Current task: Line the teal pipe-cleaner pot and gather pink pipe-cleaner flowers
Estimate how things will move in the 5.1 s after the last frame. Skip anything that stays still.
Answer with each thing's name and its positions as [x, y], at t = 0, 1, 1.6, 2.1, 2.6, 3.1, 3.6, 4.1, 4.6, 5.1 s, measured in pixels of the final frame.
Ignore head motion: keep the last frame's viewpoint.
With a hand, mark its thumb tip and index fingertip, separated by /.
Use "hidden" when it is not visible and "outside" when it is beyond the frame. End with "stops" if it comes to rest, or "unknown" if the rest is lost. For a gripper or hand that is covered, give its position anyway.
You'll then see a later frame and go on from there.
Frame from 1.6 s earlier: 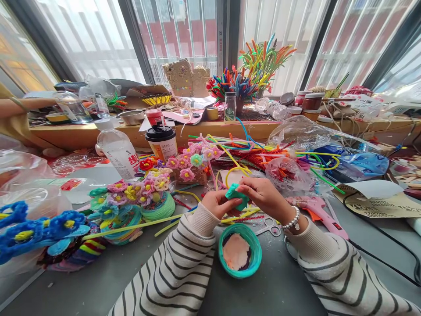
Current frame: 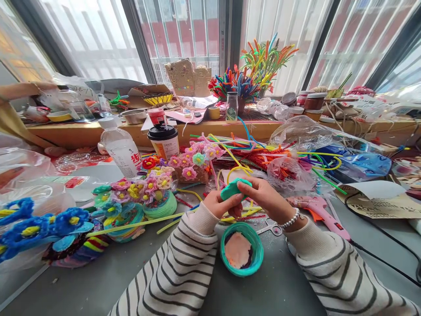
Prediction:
teal pipe-cleaner pot: [242, 249] [242, 249] [242, 250] [242, 205] [230, 189] [232, 188] [232, 186] [232, 186] [231, 184] [226, 192]
teal clay piece: [235, 189] [239, 200] [257, 173] [266, 163] [240, 184] [236, 187] [235, 183] [233, 185] hidden hidden
left hand: [245, 196]/[242, 209] [248, 205]/[244, 216] [243, 229]/[224, 229] [230, 198]/[220, 209] [220, 184]/[213, 195] [227, 185]/[217, 177] [231, 188]/[219, 176] [224, 183]/[215, 179] [231, 196]/[220, 175] [212, 174]/[225, 172]
right hand: [239, 184]/[233, 191] [237, 194]/[236, 193] [261, 166]/[259, 155] [274, 154]/[261, 154] [243, 185]/[239, 171] [239, 188]/[240, 181] [241, 187]/[235, 183] [240, 188]/[234, 181] [233, 196]/[224, 187] [234, 200]/[218, 191]

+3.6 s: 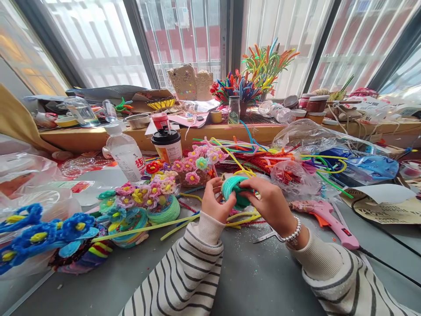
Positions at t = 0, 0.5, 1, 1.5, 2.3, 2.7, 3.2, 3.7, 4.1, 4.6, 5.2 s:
teal pipe-cleaner pot: [236, 190] [236, 191] [235, 188] [230, 197] [223, 194] [224, 193] [218, 188] [211, 188] [214, 189] [219, 191] [222, 196]
teal clay piece: [239, 187] [237, 190] hidden hidden [222, 190] [224, 190] [217, 186] [209, 185] [212, 187] [219, 188] [224, 193]
cream marker pen: hidden hidden hidden hidden hidden hidden [242, 192] [232, 222] [288, 239] [297, 246] [256, 189]
large black-handled scissors: [293, 227] [293, 227] [293, 227] [293, 227] [293, 227] [293, 227] [293, 227] [293, 227] [284, 218] [280, 223] [272, 251]
left hand: [235, 193]/[223, 180] [228, 188]/[218, 183] [235, 201]/[224, 179] [216, 178]/[229, 176] [206, 176]/[224, 177] [206, 176]/[229, 179] [199, 175]/[218, 174] [197, 177]/[212, 174] [200, 179]/[211, 175] [202, 178]/[216, 176] [208, 179]/[221, 179]
right hand: [245, 191]/[239, 188] [244, 193]/[238, 186] [237, 200]/[228, 191] [239, 205]/[222, 196] [264, 197]/[262, 200] [263, 202]/[259, 195] [246, 198]/[248, 193] [240, 227]/[238, 227] [272, 224]/[280, 228] [280, 224]/[286, 230] [253, 189]/[260, 192]

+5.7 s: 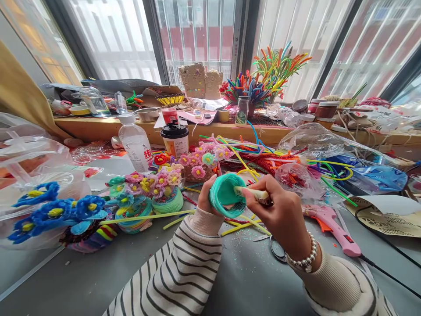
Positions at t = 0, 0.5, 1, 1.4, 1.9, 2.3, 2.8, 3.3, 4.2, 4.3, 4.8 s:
teal pipe-cleaner pot: [230, 195] [232, 199] [235, 204] [235, 203] [235, 205] [233, 205] stops
teal clay piece: [230, 192] [231, 197] [233, 201] [233, 200] [233, 203] [231, 205] [231, 203] [231, 202] [231, 203] [231, 201] [232, 204]
cream marker pen: [253, 193] [251, 193] [247, 195] [249, 196] [246, 197] [244, 199] [242, 202] [248, 196] [238, 204] stops
right hand: [246, 195]/[253, 197] [247, 194]/[254, 196] [241, 198]/[246, 199] [244, 197]/[250, 199] [242, 200]/[245, 200] [240, 203]/[242, 203] [238, 204]/[242, 208] [244, 199]/[248, 199] [235, 206]/[238, 206] [242, 200]/[244, 201] [237, 207]/[241, 206]

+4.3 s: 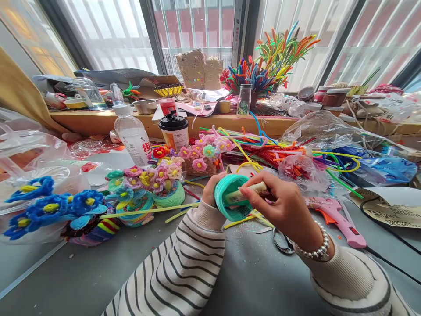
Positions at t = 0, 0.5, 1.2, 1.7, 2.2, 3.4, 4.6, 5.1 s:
cream marker pen: [245, 193] [244, 196] [243, 192] [240, 198] [239, 196] [255, 188] [254, 191] [254, 191]
left hand: [225, 173]/[236, 178] [226, 175]/[237, 178] [219, 171]/[234, 176] [216, 172]/[228, 177] [217, 172]/[224, 179] [221, 172]/[226, 180] [227, 175]/[230, 184] [230, 176]/[233, 184]
right hand: [245, 193]/[247, 194] [241, 201]/[244, 200] [245, 192]/[245, 193] [234, 203]/[236, 201] [237, 199]/[238, 199] [252, 189]/[256, 190] [247, 193]/[250, 191] [248, 195]/[250, 193]

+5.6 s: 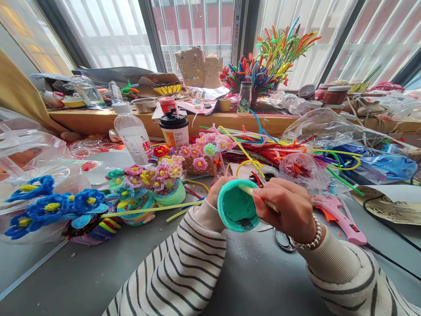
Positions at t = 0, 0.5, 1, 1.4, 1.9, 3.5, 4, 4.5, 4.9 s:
teal pipe-cleaner pot: [238, 205] [237, 196] [234, 196] [233, 197] [240, 183] hidden hidden [245, 197] [242, 199]
teal clay piece: [238, 205] [241, 195] [237, 195] [233, 196] [244, 182] hidden hidden [246, 196] [243, 197]
cream marker pen: [259, 197] [259, 191] [254, 199] [251, 201] [265, 181] [256, 212] [257, 214] [281, 198] [258, 208]
left hand: [239, 176]/[237, 187] [227, 173]/[234, 180] [223, 174]/[227, 182] [222, 175]/[227, 183] [227, 171]/[246, 171] unknown
right hand: [254, 198]/[258, 202] [257, 191]/[263, 197] [250, 197]/[256, 203] [246, 200]/[253, 206] [266, 170]/[271, 180] [252, 209]/[260, 221] [254, 211]/[263, 224] [269, 194]/[278, 202] [253, 205]/[262, 213]

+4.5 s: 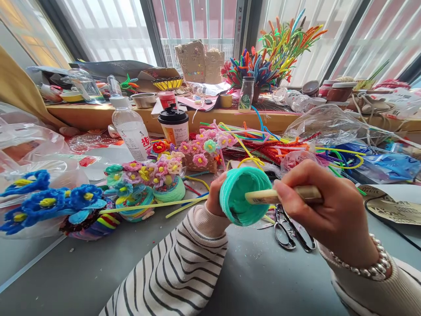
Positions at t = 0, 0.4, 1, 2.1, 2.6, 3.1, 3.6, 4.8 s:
teal pipe-cleaner pot: [245, 195] [242, 196] [240, 191] [241, 190] [241, 198] [232, 186] [243, 188] [244, 191]
teal clay piece: [247, 194] [244, 195] [241, 189] [243, 188] [242, 195] [231, 185] [250, 184] [247, 192]
cream marker pen: [283, 196] [259, 206] [256, 203] [259, 193] [262, 201] [271, 187] [266, 192] [252, 182]
left hand: [230, 171]/[237, 179] [226, 173]/[236, 183] [220, 172]/[233, 184] [221, 172]/[243, 177] [217, 176]/[225, 186] [216, 169]/[232, 174] [226, 177]/[246, 183] [225, 175]/[240, 176]
right hand: [270, 192]/[280, 200] [254, 203]/[263, 212] [254, 198]/[260, 206] [259, 188]/[263, 197] [257, 199]/[262, 205] [272, 181]/[275, 191] [262, 185]/[264, 192] [251, 195]/[252, 196]

